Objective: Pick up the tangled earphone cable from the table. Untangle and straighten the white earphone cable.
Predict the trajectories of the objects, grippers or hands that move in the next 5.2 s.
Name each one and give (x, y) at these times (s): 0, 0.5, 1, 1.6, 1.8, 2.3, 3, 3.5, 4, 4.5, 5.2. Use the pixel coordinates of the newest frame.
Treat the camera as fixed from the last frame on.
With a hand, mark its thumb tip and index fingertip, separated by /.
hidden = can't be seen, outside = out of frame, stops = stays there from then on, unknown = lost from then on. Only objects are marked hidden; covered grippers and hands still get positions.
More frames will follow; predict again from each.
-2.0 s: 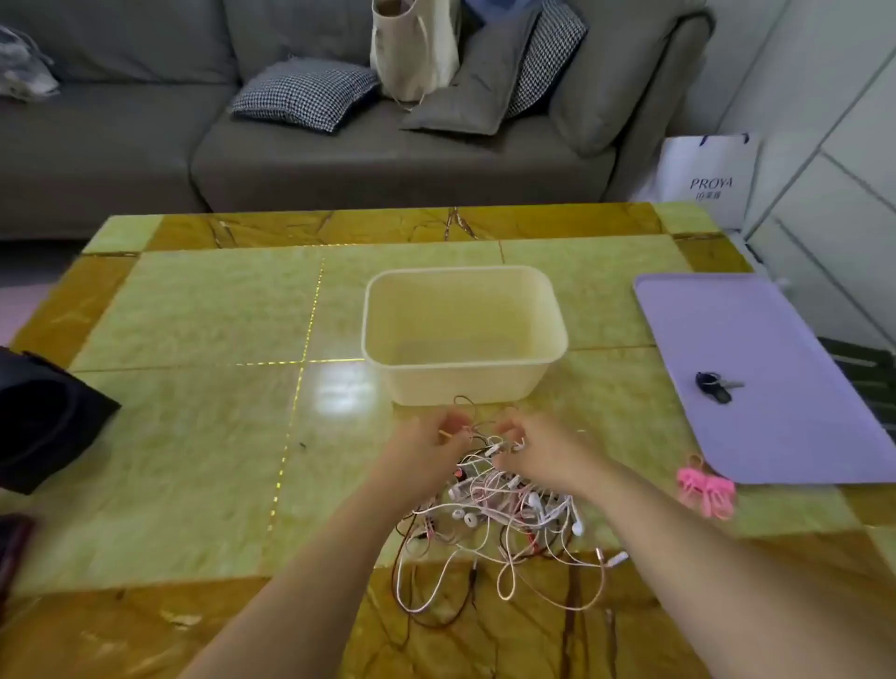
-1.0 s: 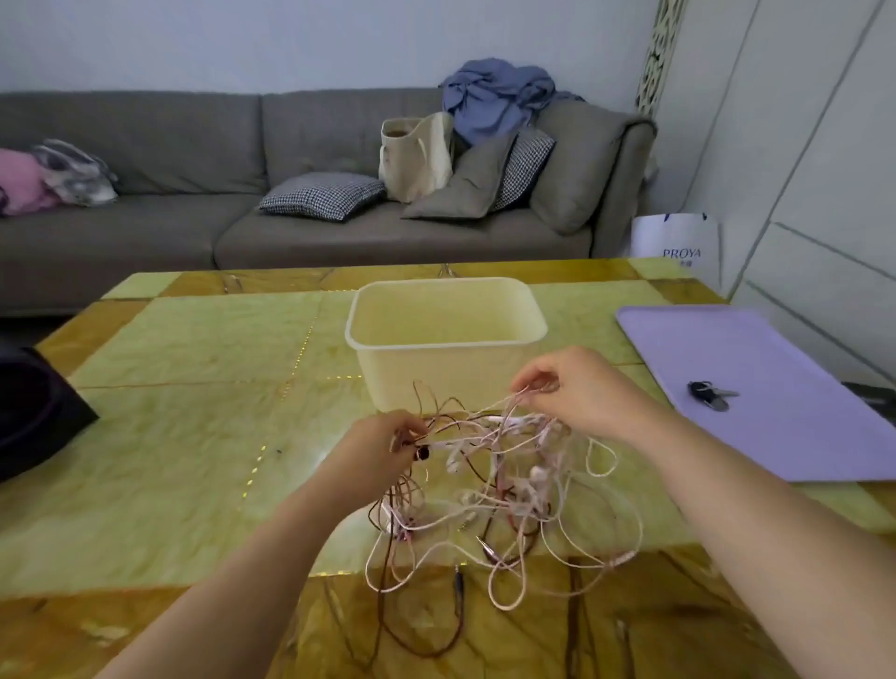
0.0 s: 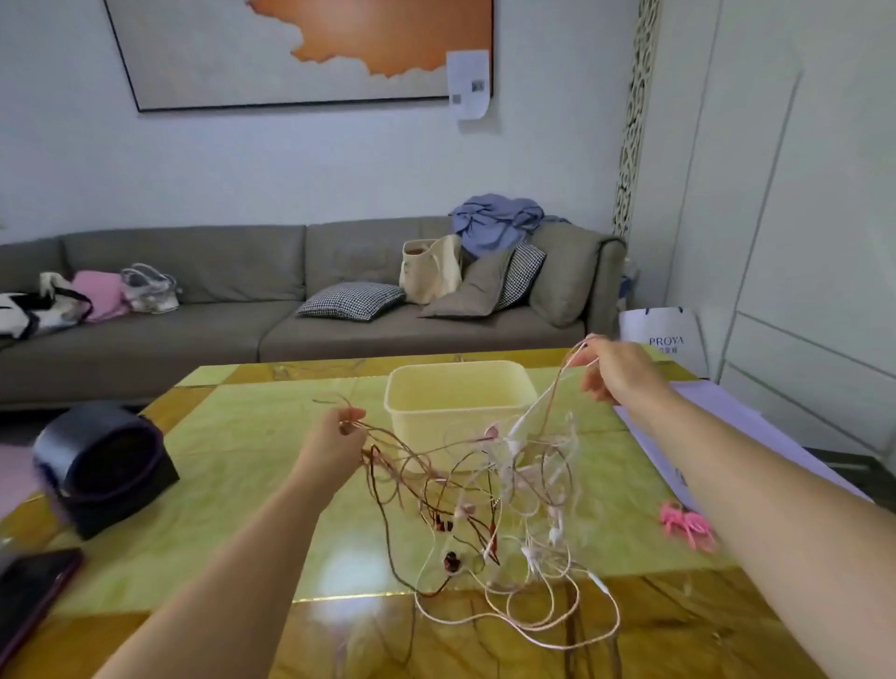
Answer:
tangled bunch of earphone cables: (497, 497) (512, 467) (484, 473) (450, 502) (452, 509) (438, 509) (439, 467) (434, 452) (435, 453) (421, 465) (427, 448)
white earphone cable: hidden hidden hidden hidden hidden hidden (490, 344) (455, 310) (507, 321) (506, 312) (480, 343)
left hand: (358, 427)/(362, 412) (397, 451)/(390, 440) (448, 395)/(459, 404) (416, 445)/(430, 436) (420, 472)/(432, 466) (385, 458)/(396, 460) (451, 401)/(450, 360) (427, 283)/(443, 274) (448, 341)/(455, 327) (437, 344)/(457, 351) (439, 301)/(459, 307)
right hand: (588, 341)/(567, 369) (532, 309)/(515, 310) (539, 303)/(527, 310) (540, 519)/(528, 495) (519, 452)/(510, 446) (495, 438)/(495, 439) (532, 250)/(500, 284) (509, 263)/(506, 255) (487, 275)/(464, 292) (491, 307)/(486, 299) (483, 282)/(474, 299)

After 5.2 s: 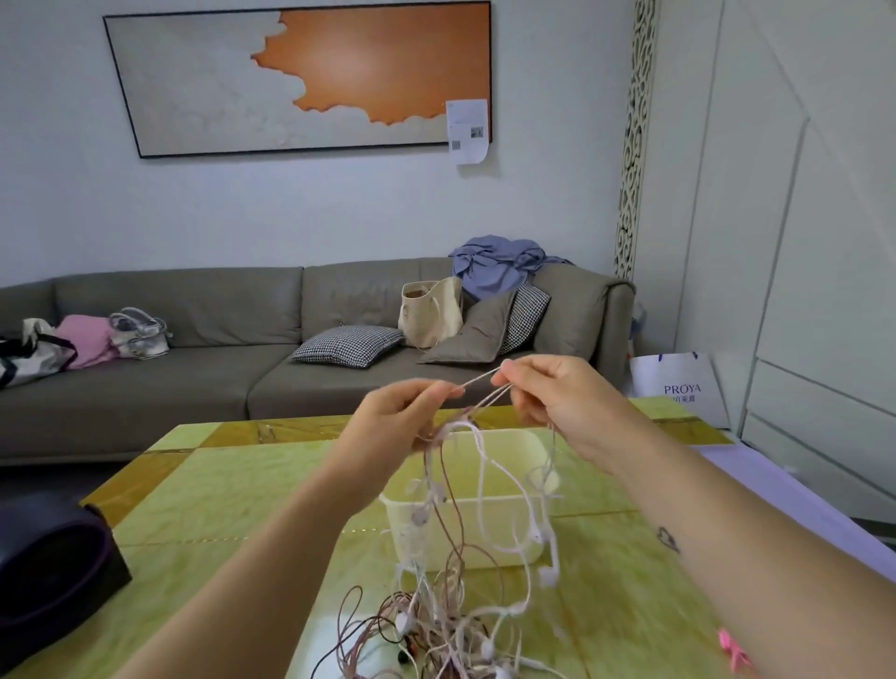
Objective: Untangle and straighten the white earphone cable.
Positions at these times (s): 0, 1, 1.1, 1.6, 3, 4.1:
white earphone cable: (497, 441) (585, 430) (575, 439) (534, 448) (495, 394) (499, 401)
left hand: (446, 386)/(470, 395) (367, 466)/(382, 486) (378, 461)/(386, 481) (502, 487)/(480, 433) (440, 397)/(449, 401) (400, 405)/(415, 438)
right hand: (499, 362)/(488, 385) (566, 341)/(544, 370) (549, 354)/(523, 385) (514, 349)/(476, 382) (544, 390)/(537, 396) (610, 370)/(572, 409)

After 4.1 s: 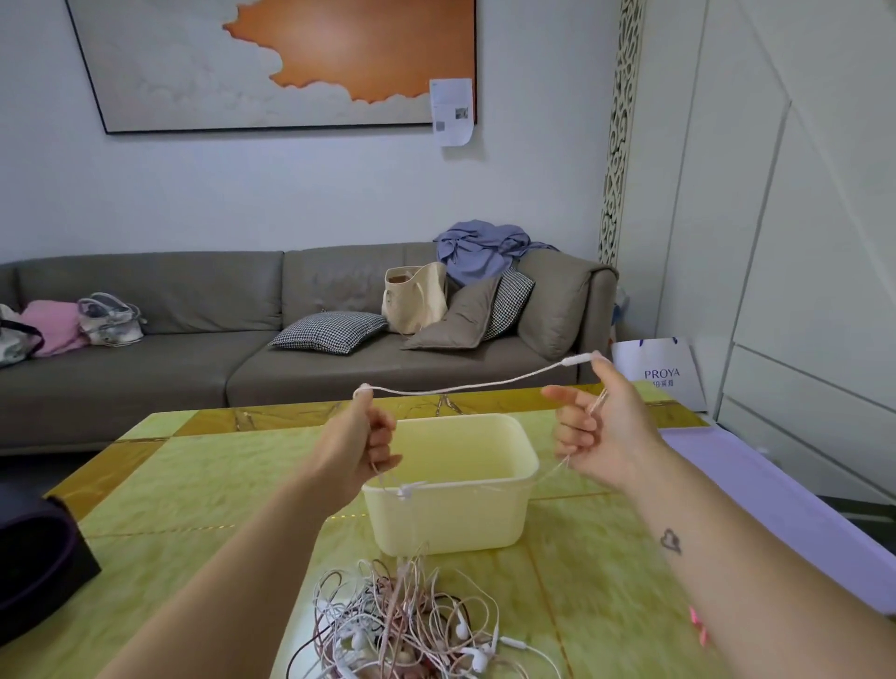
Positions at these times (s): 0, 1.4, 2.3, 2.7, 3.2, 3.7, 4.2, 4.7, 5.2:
white earphone cable: (476, 385) (577, 461) (522, 433) (521, 388) (501, 395) (503, 381) (486, 433) (480, 418) (495, 422)
left hand: (376, 390)/(390, 423) (445, 446)/(461, 496) (460, 382)/(477, 377) (491, 373)/(503, 396) (426, 402)/(434, 423) (430, 413)/(438, 426) (437, 392)/(449, 404) (423, 405)/(433, 414) (411, 392)/(410, 414)
right hand: (588, 352)/(549, 393) (569, 368)/(566, 384) (548, 368)/(516, 346) (539, 348)/(521, 319) (560, 394)/(563, 394) (538, 426)/(540, 441) (472, 514)/(463, 495) (482, 478)/(479, 476) (544, 439)/(543, 446)

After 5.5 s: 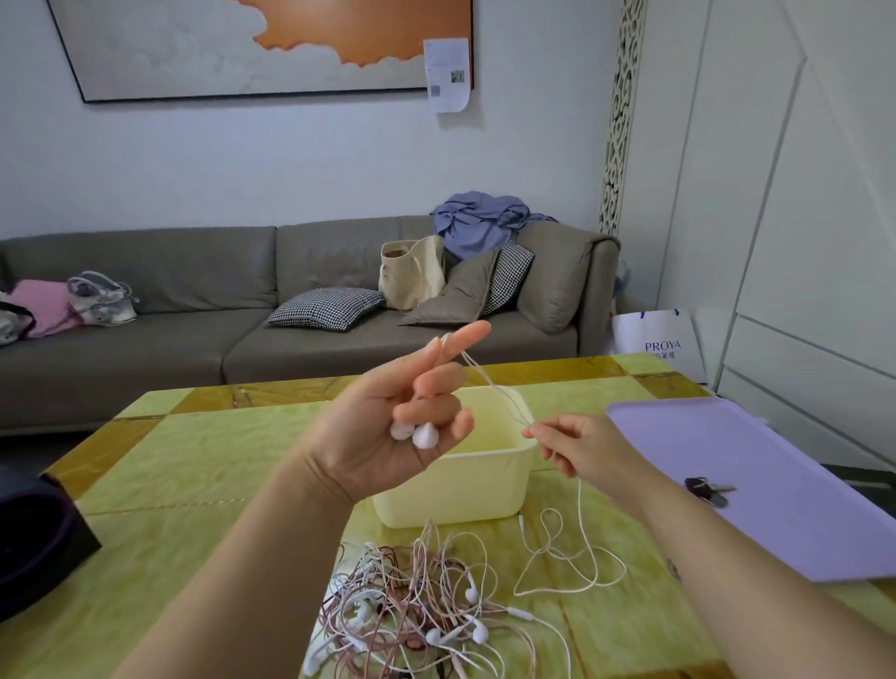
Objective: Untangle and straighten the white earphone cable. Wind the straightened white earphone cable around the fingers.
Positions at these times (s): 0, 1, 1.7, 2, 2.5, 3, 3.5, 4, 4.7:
white earphone cable: (504, 399) (468, 443) (504, 409) (449, 386) (469, 423) (436, 403) (489, 434) (436, 394) (482, 430)
left hand: (459, 348)/(502, 335) (404, 379)/(438, 379) (509, 390)/(554, 419) (426, 329)/(461, 313) (454, 386)/(496, 400) (402, 355)/(439, 356) (497, 383)/(535, 425) (425, 359)/(458, 341) (484, 397)/(542, 407)
right hand: (530, 429)/(519, 437) (505, 445)/(502, 461) (498, 313)/(506, 342) (473, 416)/(469, 443) (482, 390)/(487, 425) (483, 394)/(498, 435) (491, 327)/(501, 370) (466, 459)/(457, 480) (484, 396)/(494, 429)

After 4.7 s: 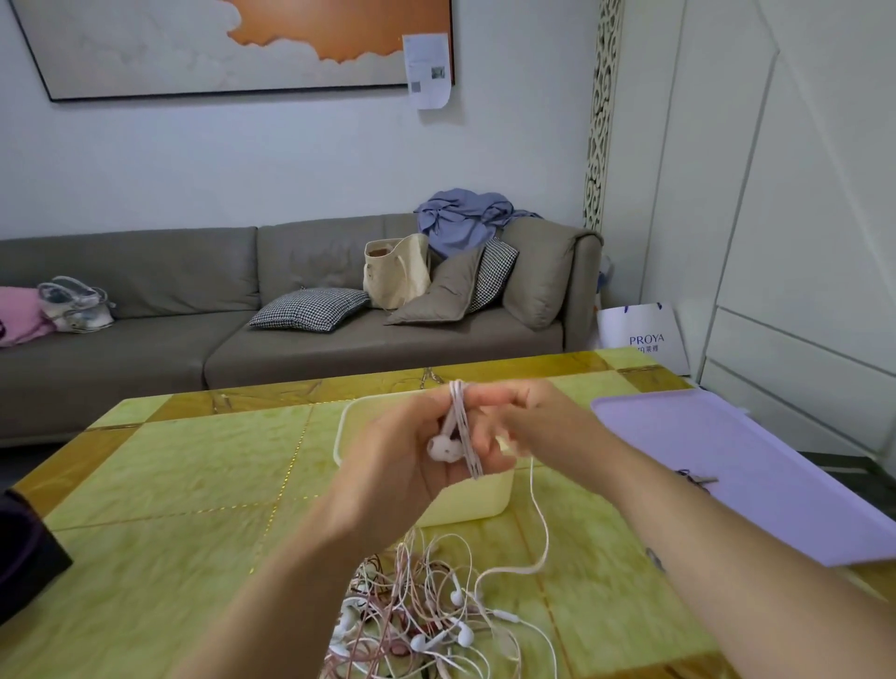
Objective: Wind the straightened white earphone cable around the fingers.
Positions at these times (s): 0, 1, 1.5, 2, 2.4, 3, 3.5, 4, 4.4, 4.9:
white earphone cable: (459, 431) (454, 449) (468, 449) (478, 440) (459, 426) (424, 436) (452, 465) (373, 394) (380, 421) (468, 477)
left hand: (459, 398)/(518, 407) (450, 403)/(492, 434) (456, 434)/(498, 412) (489, 434)/(504, 453) (472, 418)/(496, 397) (408, 393)/(459, 405) (463, 416)/(500, 446) (347, 356)/(376, 337) (361, 383)/(396, 376) (467, 418)/(519, 466)
right hand: (462, 396)/(473, 430) (459, 407)/(466, 420) (464, 391)/(471, 400) (456, 384)/(464, 388) (477, 380)/(480, 399) (458, 428)/(465, 446) (432, 405)/(458, 413) (449, 455)/(430, 471) (452, 456)/(450, 492) (471, 354)/(479, 398)

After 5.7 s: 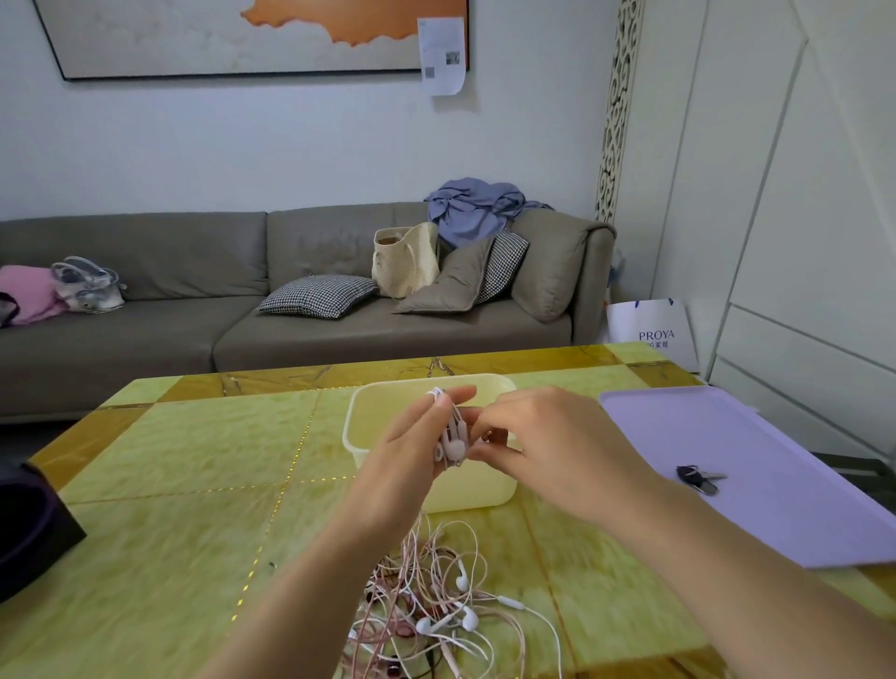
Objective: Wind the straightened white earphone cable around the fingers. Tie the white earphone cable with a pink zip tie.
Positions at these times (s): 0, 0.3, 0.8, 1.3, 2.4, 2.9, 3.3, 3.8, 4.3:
white earphone cable: (452, 431) (469, 461) (498, 464) (499, 454) (479, 456) (486, 459) (562, 491) (664, 514) (623, 524)
left hand: (444, 394)/(481, 390) (476, 428)/(505, 453) (484, 452)/(504, 493) (481, 423)/(488, 434) (474, 404)/(503, 423) (529, 478)/(522, 480) (570, 494)/(564, 471) (640, 524)/(629, 525) (625, 530)/(622, 558)
right hand: (455, 444)/(458, 441) (470, 482)/(483, 447) (466, 503)/(457, 456) (473, 484)/(465, 451) (484, 436)/(486, 428) (486, 453)/(487, 448) (566, 487)/(570, 478) (671, 509)/(670, 504) (735, 585)/(733, 568)

